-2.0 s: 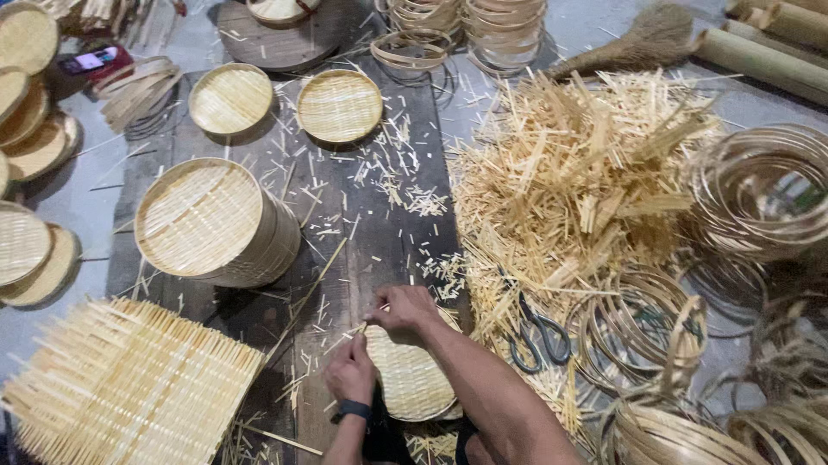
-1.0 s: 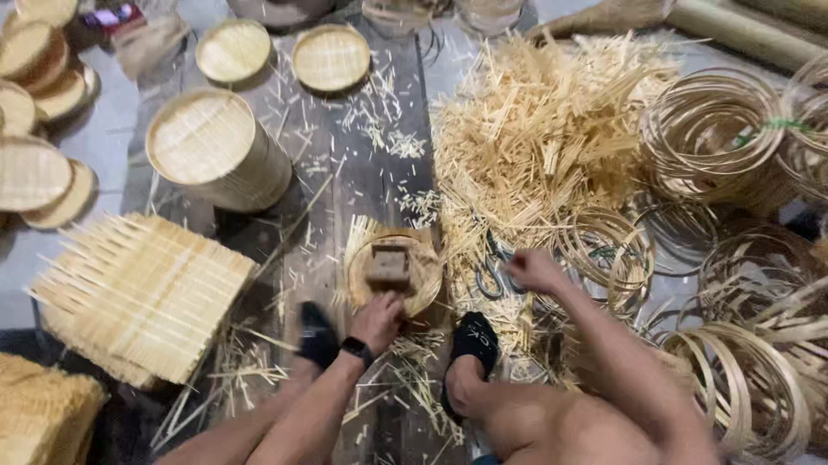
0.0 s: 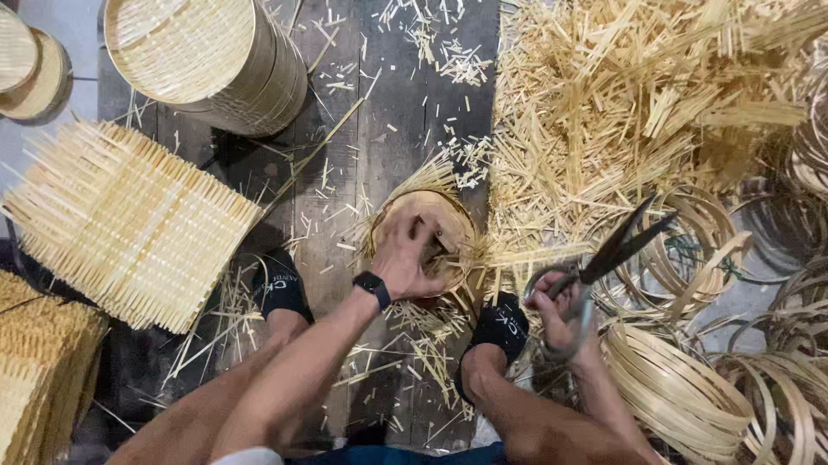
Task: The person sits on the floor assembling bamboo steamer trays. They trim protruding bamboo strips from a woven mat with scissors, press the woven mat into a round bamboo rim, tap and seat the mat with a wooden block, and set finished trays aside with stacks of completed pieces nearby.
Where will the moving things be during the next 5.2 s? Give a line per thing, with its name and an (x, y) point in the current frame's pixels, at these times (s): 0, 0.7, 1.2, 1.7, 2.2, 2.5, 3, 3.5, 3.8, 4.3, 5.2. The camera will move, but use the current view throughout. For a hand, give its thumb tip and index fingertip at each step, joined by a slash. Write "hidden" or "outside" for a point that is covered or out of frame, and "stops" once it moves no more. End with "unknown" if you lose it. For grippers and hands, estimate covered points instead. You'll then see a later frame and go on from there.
large metal scissors: (589, 274) (526, 264) (506, 235) (512, 230) (515, 228) (509, 226) (508, 228) (504, 224) (505, 227) (497, 232) (494, 237)
round wooden mold with handle: (422, 240) (427, 238) (444, 243) (439, 249) (436, 246) (437, 250) (434, 251) stops
round woven bamboo tray: (422, 240) (427, 235) (444, 243) (439, 249) (436, 246) (437, 250) (434, 251) stops
left hand: (441, 280)/(441, 222) (462, 239)/(429, 202) (472, 268)/(463, 222) (455, 287)/(470, 242) (463, 279)/(441, 215) (446, 277)/(458, 226) (470, 267)/(429, 216) (469, 274)/(450, 218) (454, 288)/(459, 230) (458, 281)/(426, 216) (442, 282)/(440, 225)
right hand: (539, 300)/(544, 293) (511, 278)/(537, 274) (520, 255)/(548, 244) (526, 249)/(551, 239) (521, 240)/(535, 225) (523, 236)/(531, 226) (513, 244)/(531, 226) (513, 238)/(538, 228) (512, 236)/(531, 226) (521, 245)/(534, 227) (521, 246)/(529, 233)

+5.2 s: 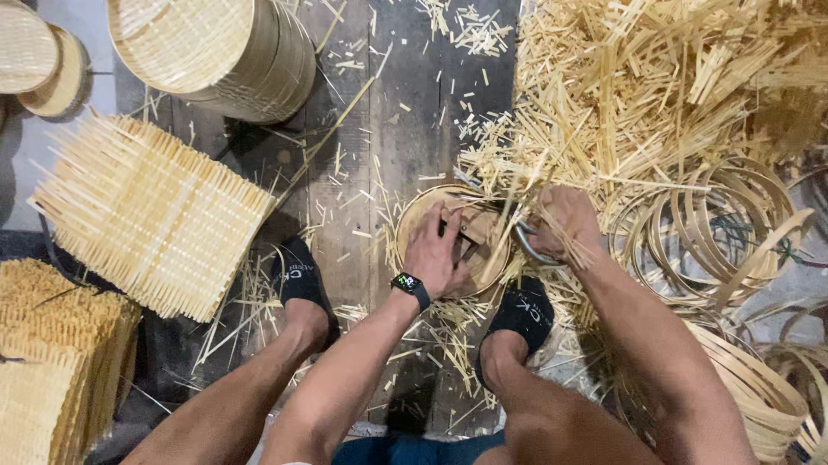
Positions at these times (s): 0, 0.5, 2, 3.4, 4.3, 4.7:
large metal scissors: (517, 220) (533, 224) (527, 229) (568, 208) stops
round wooden mold with handle: (453, 242) (451, 245) (455, 251) (461, 258) (457, 235) (495, 238)
round woven bamboo tray: (453, 242) (452, 246) (459, 251) (458, 258) (446, 247) (471, 235)
left hand: (462, 268)/(459, 209) (448, 276)/(477, 221) (444, 275)/(486, 229) (420, 243)/(410, 236) (427, 252)/(424, 244) (476, 235)/(472, 212)
right hand: (546, 228)/(555, 214) (536, 222)/(547, 222) (545, 249)/(570, 230) (506, 264)/(507, 267) (513, 250)/(504, 260) (509, 233)/(486, 223)

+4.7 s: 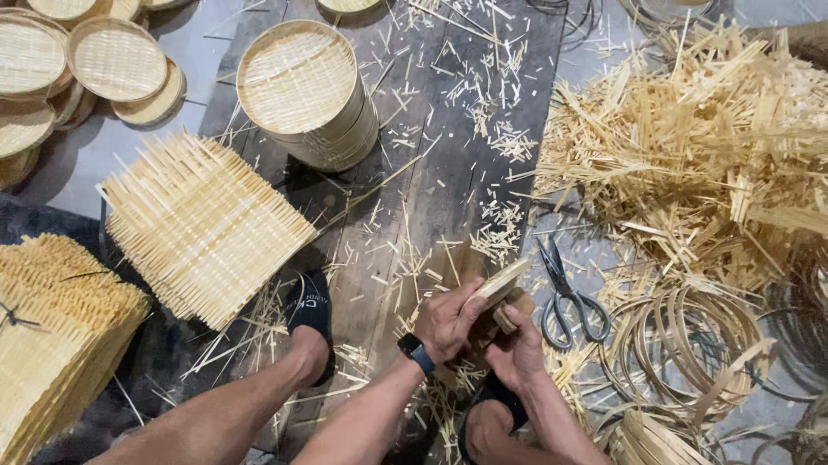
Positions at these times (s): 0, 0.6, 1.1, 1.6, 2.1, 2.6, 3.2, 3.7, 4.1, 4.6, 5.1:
round wooden mold with handle: (498, 307) (541, 334) (490, 314) (468, 288) (462, 285) hidden hidden hidden hidden hidden hidden
round woven bamboo tray: (497, 285) (437, 308) (294, 84) stops
square woven bamboo mat: (207, 229) (207, 229) (207, 229) (213, 218) (99, 161) (456, 290) (417, 277) (447, 297) stops
thin bamboo rim hoop: hidden hidden hidden hidden hidden hidden (678, 348) (683, 351) (554, 368) (588, 461) outside
left hand: (483, 300)/(482, 280) (394, 311)/(391, 310) (456, 283)/(458, 282) (282, 269)/(255, 239) (165, 218)/(151, 195) (429, 323)/(424, 303) (366, 272)/(355, 266) (433, 232)/(427, 191) (498, 276)/(514, 276) (533, 339)/(536, 349) (515, 280)/(502, 345)
right hand: (510, 307)/(489, 295) (583, 350)/(554, 327) (540, 325)/(513, 311) (496, 320)/(485, 325) (525, 322)/(512, 320) (502, 304)/(509, 294) (639, 336)/(670, 346) (693, 361)/(680, 344) (614, 349)/(652, 270) (569, 368)/(585, 358) (514, 355)/(531, 348)

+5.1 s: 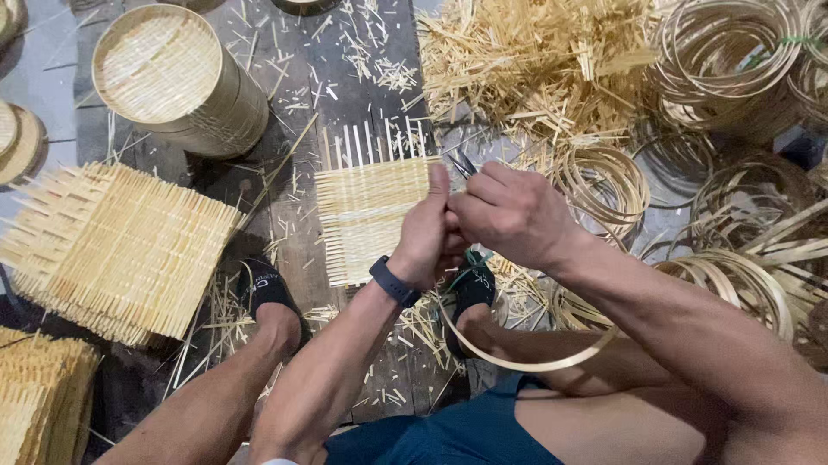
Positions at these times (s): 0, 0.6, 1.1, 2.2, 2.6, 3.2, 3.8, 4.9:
thin bamboo rim hoop: (528, 297) (360, 183) (355, 191) (421, 233) (419, 238) (426, 226) (396, 226) (397, 226)
left hand: (430, 166)/(441, 226) (249, 160)/(285, 159) (259, 168)/(289, 166) (338, 179)/(366, 183) (343, 177)/(338, 206) (352, 180)/(366, 192) (346, 225)/(338, 213) (349, 224)/(342, 220)
right hand: (450, 222)/(459, 209) (486, 271)/(487, 271) (492, 295)/(491, 281) (472, 159)/(451, 169) (467, 165)/(485, 193) (478, 155)/(470, 181) (444, 207)/(446, 198) (441, 208)/(447, 201)

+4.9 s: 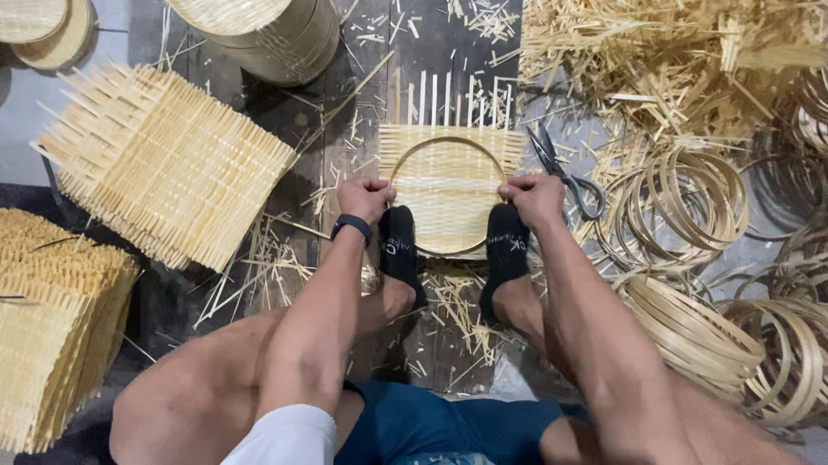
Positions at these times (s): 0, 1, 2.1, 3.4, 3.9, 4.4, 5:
large metal scissors: (560, 176) (560, 176) (560, 176) (511, 212) (554, 191) (527, 192) (548, 208)
square woven bamboo mat: (449, 189) (470, 183) (446, 182) (450, 186) stops
thin bamboo rim hoop: (448, 195) (464, 201) (442, 188) (444, 196) stops
left hand: (398, 183)/(391, 177) (456, 151)/(455, 140) (450, 156)/(443, 137) (471, 212)/(431, 153) (471, 229)/(459, 171) (435, 224)/(464, 184) (452, 222)/(468, 185)
right hand: (500, 186)/(508, 179) (425, 269)/(424, 224) (562, 131)/(560, 129) (484, 229)/(490, 247) (530, 217)/(543, 225) (501, 216)/(504, 239) (530, 235)/(550, 241)

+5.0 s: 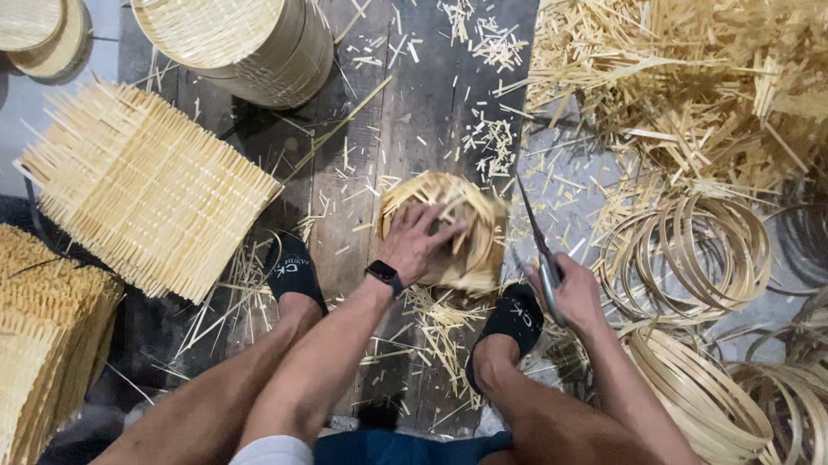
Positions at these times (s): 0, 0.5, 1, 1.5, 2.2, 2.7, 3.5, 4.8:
large metal scissors: (545, 258) (535, 252) (539, 232) (516, 217) (527, 218) (516, 225) (531, 231) (539, 229)
round wooden mold with handle: (442, 235) (461, 231) (460, 236) (457, 240) (449, 237) (449, 241) (447, 240) (438, 243)
square woven bamboo mat: (442, 230) (461, 230) (460, 233) (455, 237) (449, 236) (449, 239) (447, 240) (438, 243)
thin bamboo rim hoop: (442, 232) (461, 231) (460, 236) (457, 240) (449, 237) (449, 241) (447, 240) (438, 243)
left hand: (446, 254)/(464, 218) (483, 242)/(460, 199) (469, 254)/(473, 203) (449, 263)/(485, 223) (462, 264)/(455, 208) (461, 273)/(462, 213) (459, 279)/(465, 208) (442, 285)/(466, 241)
right hand: (528, 274)/(549, 279) (536, 272)/(559, 271) (544, 245)/(567, 237) (542, 241)/(564, 228) (538, 241)/(571, 220) (533, 244)/(550, 228) (535, 248)/(555, 222) (537, 227)/(555, 223)

